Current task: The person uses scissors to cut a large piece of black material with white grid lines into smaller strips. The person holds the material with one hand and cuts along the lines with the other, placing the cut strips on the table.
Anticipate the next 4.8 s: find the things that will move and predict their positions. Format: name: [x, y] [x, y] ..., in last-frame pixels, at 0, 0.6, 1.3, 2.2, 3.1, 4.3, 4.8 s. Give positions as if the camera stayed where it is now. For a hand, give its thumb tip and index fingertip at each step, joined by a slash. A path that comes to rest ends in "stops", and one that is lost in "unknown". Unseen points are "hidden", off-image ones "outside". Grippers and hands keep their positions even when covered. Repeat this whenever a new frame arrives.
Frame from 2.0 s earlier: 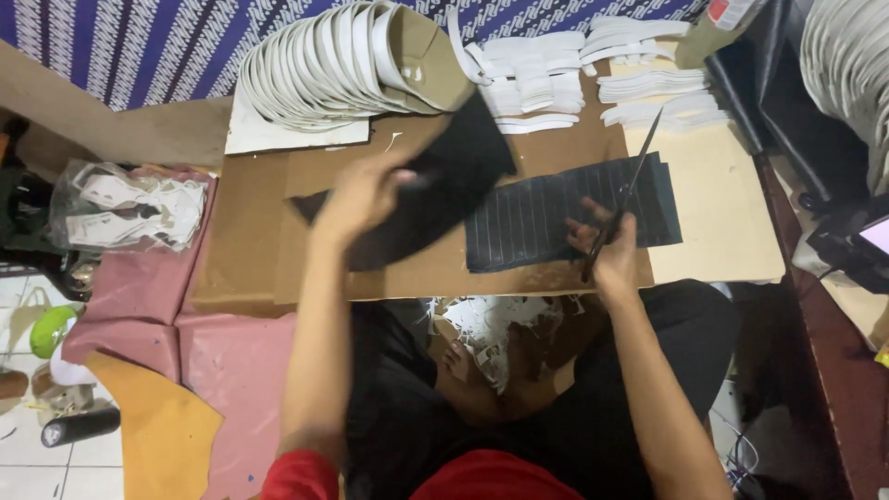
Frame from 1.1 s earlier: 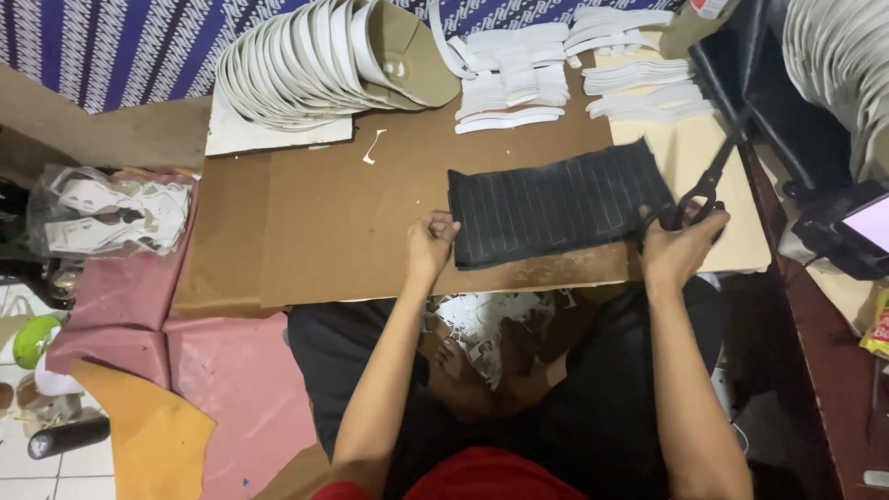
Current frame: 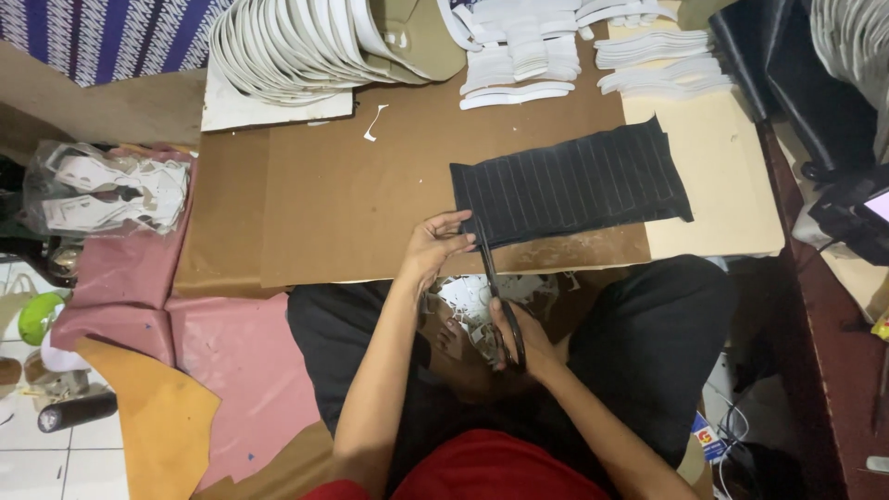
black scissors: [497, 293] [498, 293] [497, 292] [495, 290] [494, 280] [492, 269] [489, 268]
left hand: [476, 241]/[467, 213] [479, 246]/[470, 216] [480, 246]/[471, 216] [477, 246]/[470, 216] [477, 239]/[464, 213] [472, 229]/[460, 202] [465, 211]/[452, 186]
right hand: [492, 299]/[494, 332] [492, 295]/[494, 331] [496, 295]/[495, 328] [492, 294]/[496, 332] [488, 282]/[489, 321] [486, 268]/[491, 311] [481, 269]/[489, 310]

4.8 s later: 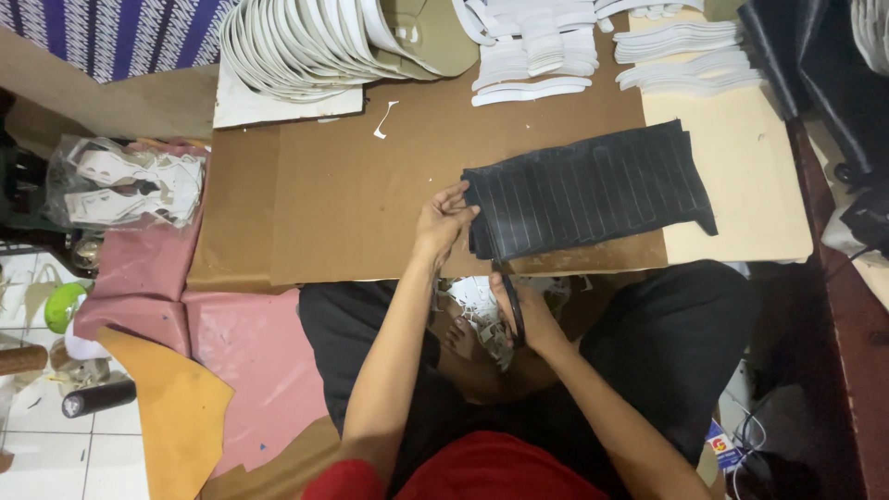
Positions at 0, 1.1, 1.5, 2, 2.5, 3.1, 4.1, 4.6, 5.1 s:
black scissors: [503, 271] [500, 251] [498, 251] [518, 265] [525, 281] [525, 276] [529, 278] [533, 282] [535, 284]
narrow black strip: hidden hidden hidden [485, 233] [503, 234] [511, 228] stops
left hand: [481, 211]/[467, 185] [483, 222]/[467, 191] [482, 220]/[468, 189] [468, 201]/[451, 182] [492, 217]/[504, 225] [507, 230]/[521, 247] [512, 227]/[516, 244] [509, 226]/[513, 240] [512, 230]/[512, 248]
right hand: [495, 272]/[502, 313] [489, 250]/[498, 291] [486, 253]/[495, 291] [525, 287]/[508, 285] [531, 319]/[507, 296] [534, 322]/[502, 300] [539, 322]/[514, 315] [543, 322]/[521, 322] [545, 325]/[530, 330]

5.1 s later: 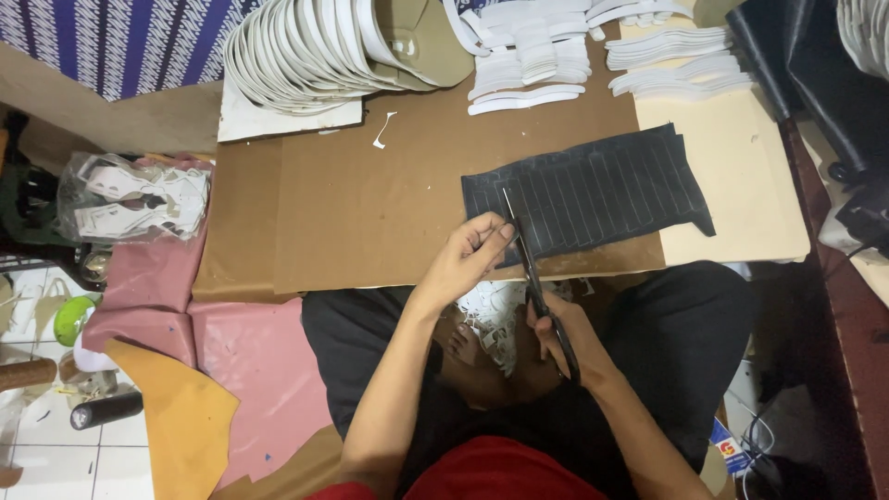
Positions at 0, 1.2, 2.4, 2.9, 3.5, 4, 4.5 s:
narrow black strip: [506, 226] [477, 225] [480, 194] [500, 179] [509, 179] [506, 171] [514, 186]
left hand: [509, 230]/[510, 247] [512, 228]/[508, 212] [514, 221]/[495, 201] [519, 222]/[505, 188] [519, 226]/[509, 185] [514, 221]/[504, 179] [517, 232]/[511, 188]
right hand: [543, 322]/[531, 329] [556, 308]/[530, 327] [544, 301]/[519, 310] [544, 308]/[525, 327] [538, 308]/[528, 331] stops

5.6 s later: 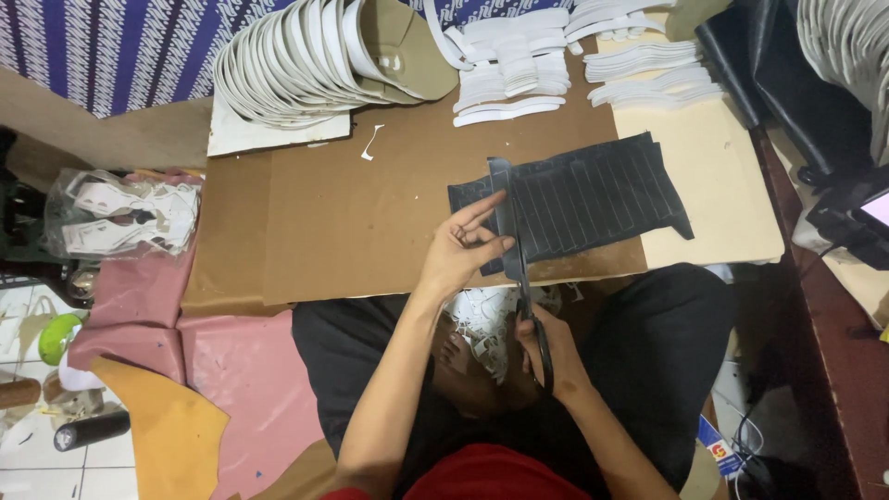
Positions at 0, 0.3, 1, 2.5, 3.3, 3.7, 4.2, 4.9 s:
black scissors: [526, 292] [527, 293] [530, 293] [547, 271] [596, 235] [596, 232] [567, 263] [535, 292]
narrow black strip: [506, 210] [506, 211] [515, 249] [493, 242] [519, 243] [495, 232] [474, 216] [474, 203]
left hand: [509, 245]/[497, 197] [511, 245]/[499, 194] [519, 250]/[503, 199] [492, 247]/[486, 197] [519, 269]/[519, 250] [519, 242]/[511, 226] [507, 224]/[495, 207] [508, 214]/[502, 200]
right hand: [522, 317]/[518, 341] [513, 320]/[521, 341] [525, 313]/[521, 336] [542, 290]/[527, 311] [543, 245]/[554, 248] [549, 239]/[556, 246] [542, 276]/[547, 302] [526, 328]/[525, 320]

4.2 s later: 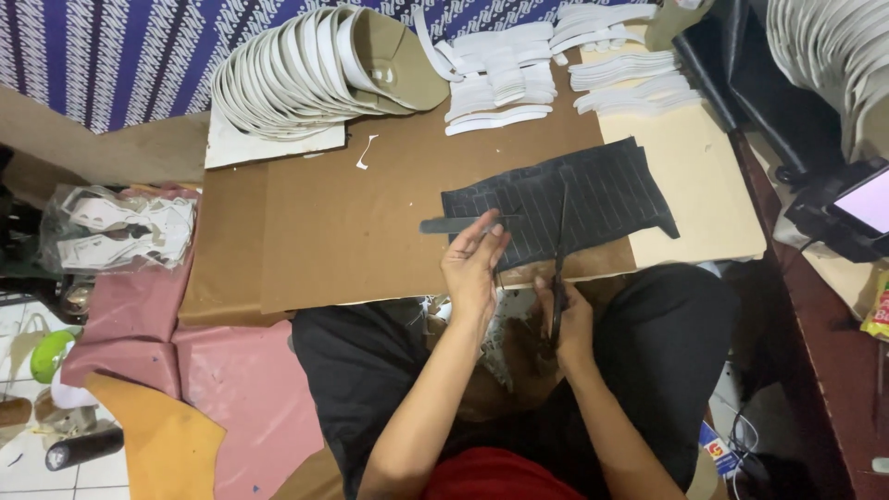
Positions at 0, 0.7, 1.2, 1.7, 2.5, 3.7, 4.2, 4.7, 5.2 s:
black scissors: [558, 267] [529, 297] [528, 292] [532, 289] [537, 292] [530, 293] stops
narrow black strip: [467, 224] [467, 211] [471, 212] [478, 216] [497, 213] [467, 215] stops
left hand: [499, 230]/[487, 214] [500, 220]/[493, 208] [507, 223]/[494, 206] [514, 225]/[502, 209] [520, 222]/[511, 204] [506, 224]/[496, 209] stops
right hand: [535, 280]/[541, 305] [521, 332]/[520, 324] [532, 324]/[520, 333] [535, 322]/[520, 332] [542, 324]/[521, 338] [524, 320]/[520, 331] stops

